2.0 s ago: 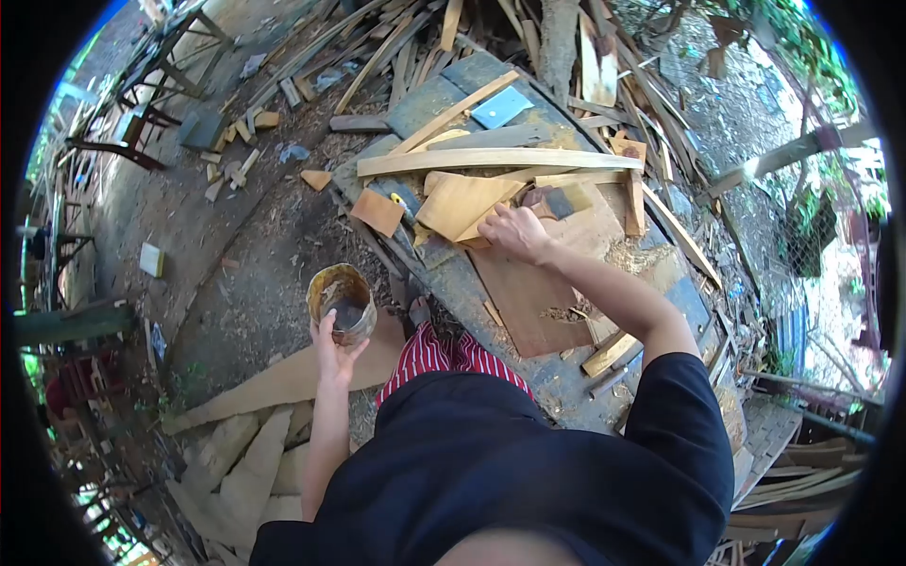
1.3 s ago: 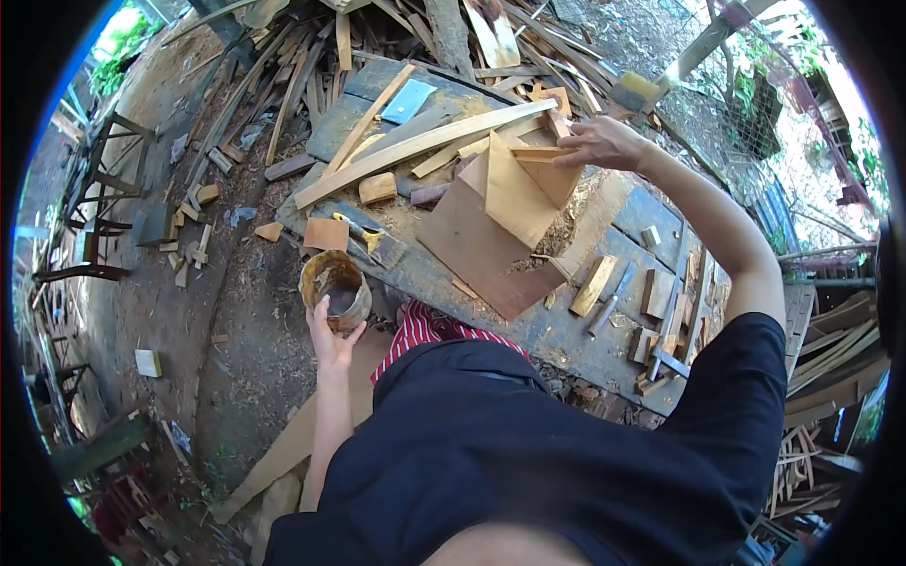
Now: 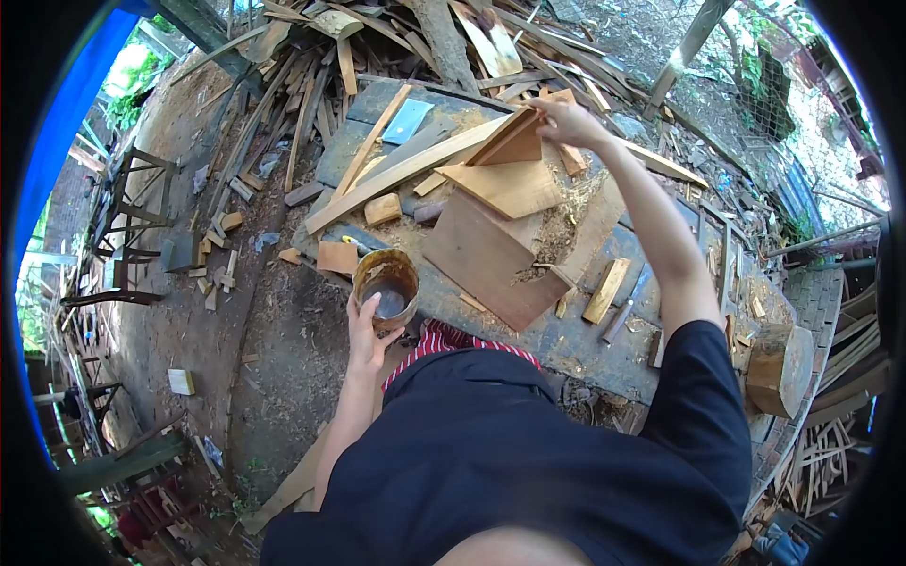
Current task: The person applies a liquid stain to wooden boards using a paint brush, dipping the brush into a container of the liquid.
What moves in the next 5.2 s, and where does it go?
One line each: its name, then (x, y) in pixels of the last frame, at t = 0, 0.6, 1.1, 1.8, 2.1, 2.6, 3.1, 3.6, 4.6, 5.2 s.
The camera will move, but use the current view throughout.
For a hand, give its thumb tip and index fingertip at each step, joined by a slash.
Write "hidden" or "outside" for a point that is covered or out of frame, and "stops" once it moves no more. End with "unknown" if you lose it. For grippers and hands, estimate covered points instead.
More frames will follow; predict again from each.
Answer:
round stain container: (385, 289) (391, 309) (441, 293) (383, 301) (381, 291) (367, 296) (355, 304) (349, 308) (369, 290) (376, 285)
wooden-handled paint brush: hidden (579, 219) (448, 276) (553, 189) (518, 204) (488, 213) (461, 189) (548, 180) (446, 192) (502, 213)
left hand: (376, 297)/(361, 288) (385, 315)/(364, 310) (444, 308)/(409, 277) (375, 306)/(360, 306) (370, 297)/(356, 294) (356, 300)/(346, 298) (343, 308)/(340, 308) (338, 313)/(332, 313) (356, 295)/(358, 296) (362, 292)/(358, 290)
right hand: (541, 128)/(528, 100) (627, 199)/(590, 210) (441, 310)/(447, 292) (553, 191)/(558, 184) (529, 197)/(534, 194) (491, 207)/(495, 205) (469, 183)/(474, 180) (550, 177)/(549, 177) (456, 205)/(453, 196) (507, 224)/(506, 217)

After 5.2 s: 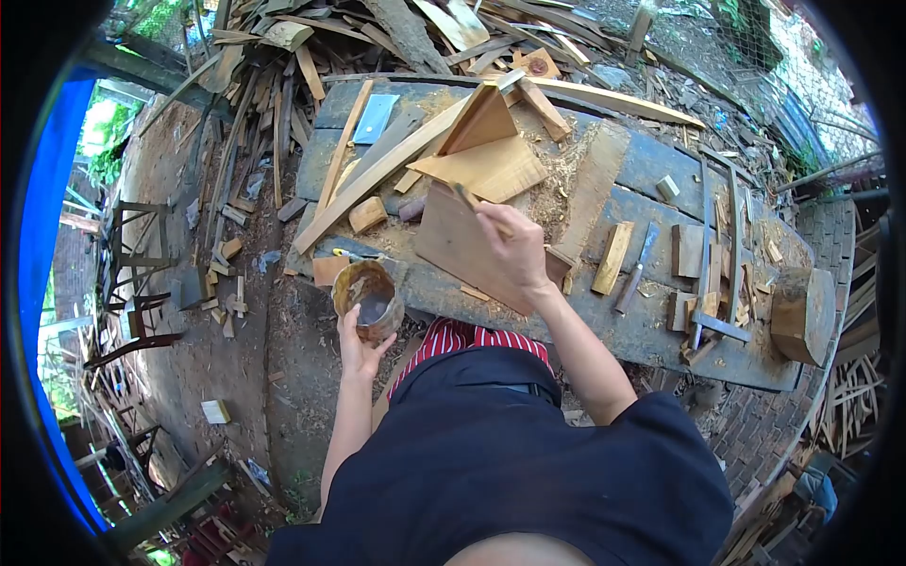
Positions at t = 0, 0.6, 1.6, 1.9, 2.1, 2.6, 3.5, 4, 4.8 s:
round stain container: (369, 299) (368, 296) (367, 299) (360, 306) (365, 306) (356, 315) (349, 367) (356, 371) (353, 380)
wooden-handled paint brush: (478, 207) (505, 206) (463, 211) (532, 150) (436, 217) (524, 211) (705, 214) (706, 234) (658, 227)
angled wooden board assembly: (481, 146) (481, 146) (481, 146) (481, 146) (481, 146) (479, 149) (669, 150) (671, 174) (639, 196)
left hand: (356, 309)/(354, 305) (355, 306)/(354, 302) (353, 308)/(358, 305) (349, 316)/(346, 310) (351, 315)/(356, 311) (343, 325)/(345, 320) (339, 373)/(337, 374) (349, 373)/(334, 380) (344, 382)/(339, 387)
right hand: (485, 218)/(483, 210) (516, 216)/(514, 206) (465, 218)/(464, 211) (536, 161)/(537, 155) (447, 211)/(446, 210) (483, 115)/(494, 94) (713, 149)/(733, 155) (717, 192)/(734, 192) (684, 208)/(699, 211)

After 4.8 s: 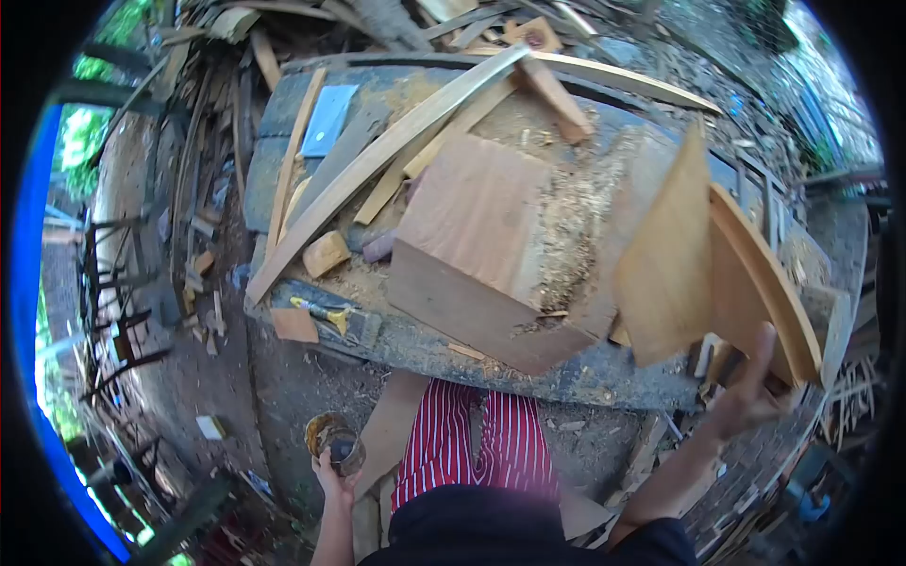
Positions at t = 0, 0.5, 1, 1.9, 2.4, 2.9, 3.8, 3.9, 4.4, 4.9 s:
round stain container: (334, 444) (332, 412) (313, 428) (393, 383) (319, 395) (309, 392) (315, 408) (316, 408) (379, 382) (376, 385)
wooden-handled paint brush: (742, 376) (702, 379) (593, 438) (368, 489) (509, 309) (425, 204) (386, 330) (380, 351) (352, 472) (434, 393)
angled wooden board assembly: (704, 269) (609, 323) (484, 197) (482, 186) (482, 186) (482, 186) (473, 235) stops
left hand: (324, 452)/(321, 450) (328, 426)/(318, 409) (303, 446)/(295, 427) (384, 415)/(343, 359) (303, 412)/(308, 390) (291, 412)/(304, 388) (300, 427)/(312, 405) (302, 429)/(313, 408) (367, 407)/(336, 368) (363, 412)/(345, 369)
right hand: (771, 324)/(783, 322) (668, 366)/(704, 343) (509, 175)/(543, 151) (364, 507)/(378, 479) (491, 326)/(500, 296) (451, 195)/(447, 191) (484, 168)/(454, 132) (474, 162)/(445, 128) (359, 456)/(369, 420) (469, 405)/(463, 370)

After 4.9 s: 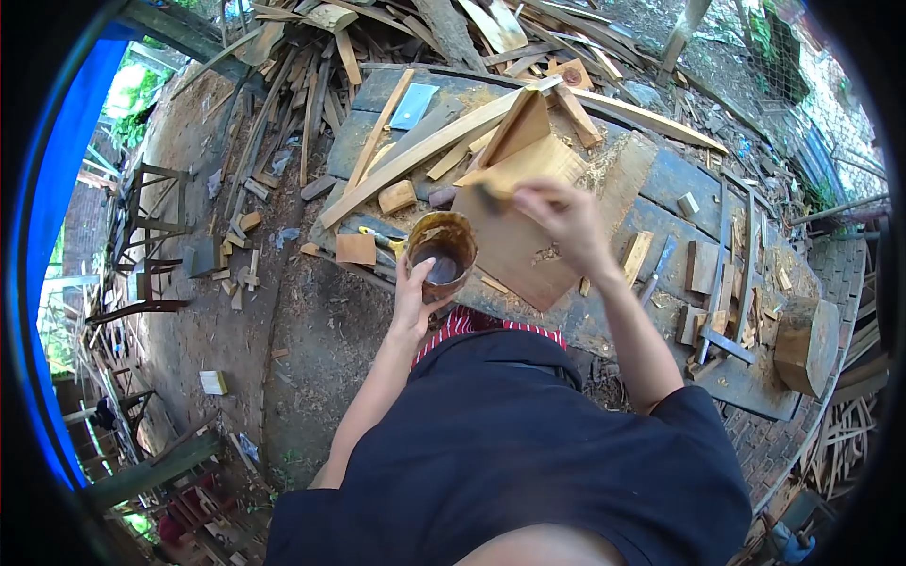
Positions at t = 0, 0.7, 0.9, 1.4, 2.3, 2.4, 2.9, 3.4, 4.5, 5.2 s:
round stain container: (440, 255) (410, 265) (403, 269) (393, 281) (396, 273) (404, 270) (412, 255) (418, 249) (419, 260) (429, 261)
wooden-handled paint brush: (503, 197) (516, 176) (481, 178) (456, 177) (566, 183) (537, 190) (556, 198) (580, 156) (573, 153) (518, 212)
left hand: (431, 263)/(416, 249) (401, 273)/(386, 266) (395, 277)/(381, 271) (386, 288)/(372, 283) (386, 281)/(374, 275) (394, 275)/(383, 270) (405, 262)/(392, 255) (410, 260)/(394, 251) (411, 269)/(393, 260) (420, 269)/(400, 257)
right hand: (521, 198)/(518, 189) (515, 169)/(512, 169) (483, 172)/(484, 171) (457, 174)/(458, 173) (568, 174)/(569, 173) (545, 179)/(547, 177) (556, 195)/(557, 190) (581, 160)/(581, 160) (569, 159)/(571, 159) (516, 208)/(516, 209)

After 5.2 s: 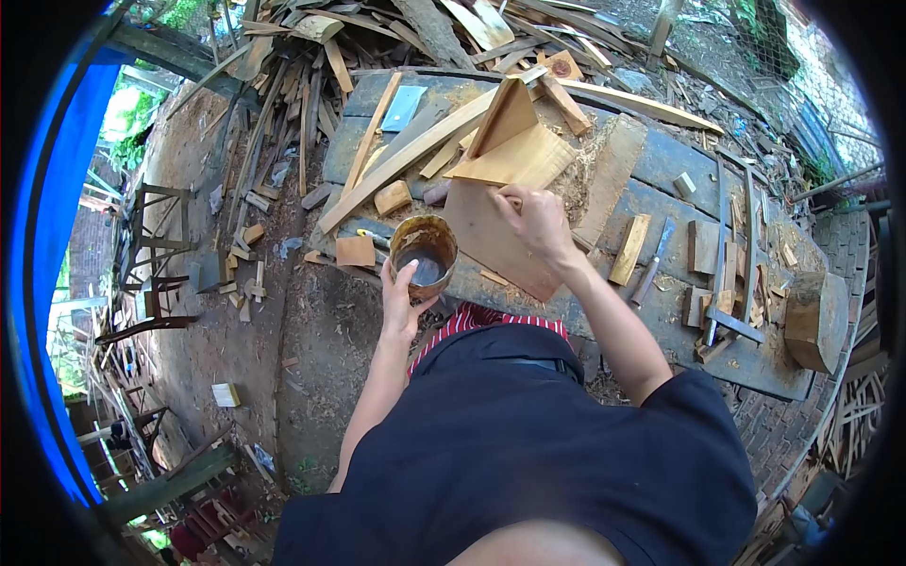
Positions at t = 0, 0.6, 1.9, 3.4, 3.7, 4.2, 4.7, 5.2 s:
wooden-handled paint brush: (505, 200) (483, 194) (530, 118) (505, 153) (547, 95) (545, 116) (565, 127) (550, 142)
left hand: (414, 263)/(396, 254) (418, 268)/(388, 257) (413, 265)/(389, 256) (405, 271)/(387, 265) stops
right hand: (503, 196)/(503, 197) (486, 195)/(486, 192) (530, 157)/(528, 142) (522, 184)/(512, 172) (555, 140)/(551, 129) (555, 138)/(550, 125) (564, 141)/(561, 135) (563, 156)/(560, 147)

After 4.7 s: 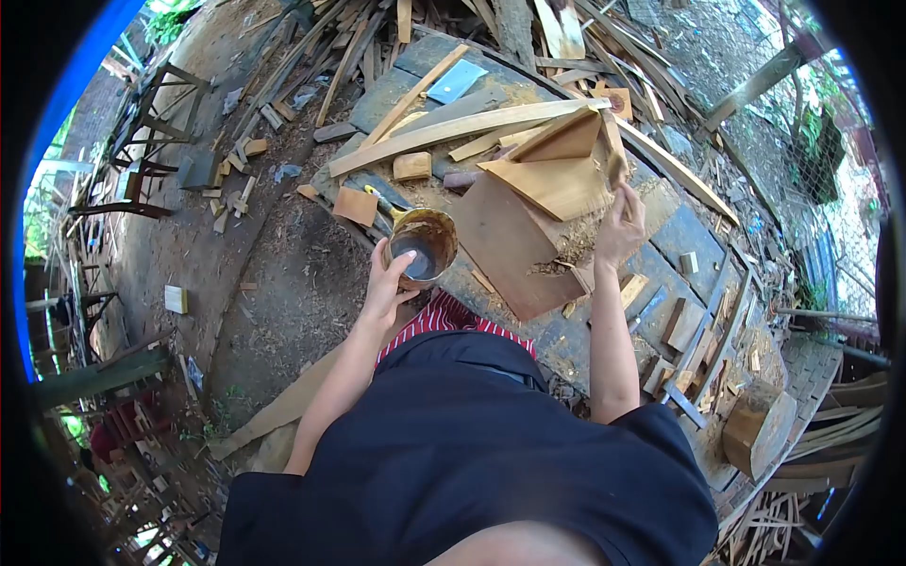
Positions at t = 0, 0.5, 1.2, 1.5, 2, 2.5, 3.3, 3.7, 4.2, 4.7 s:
round stain container: (420, 248) (421, 246) (422, 244) (403, 254) (376, 307) (347, 315) (311, 375) (318, 366) (321, 346) (327, 370)
wooden-handled paint brush: (617, 175) (597, 183) (655, 194) hidden hidden hidden hidden hidden (575, 220) (487, 257)
angled wooden board assembly: (552, 166) (552, 166) (552, 166) (546, 174) (549, 176) (545, 194) (535, 195) (544, 187) (502, 176) (427, 191)
right hand: (610, 188)/(609, 181) (603, 201)/(604, 192) (650, 204)/(654, 201) (613, 120)/(610, 110) (579, 128)/(574, 94) (581, 149)/(595, 131) (537, 183)/(557, 181) (582, 164)/(596, 173) (558, 133)/(569, 153) (466, 164)/(477, 169)

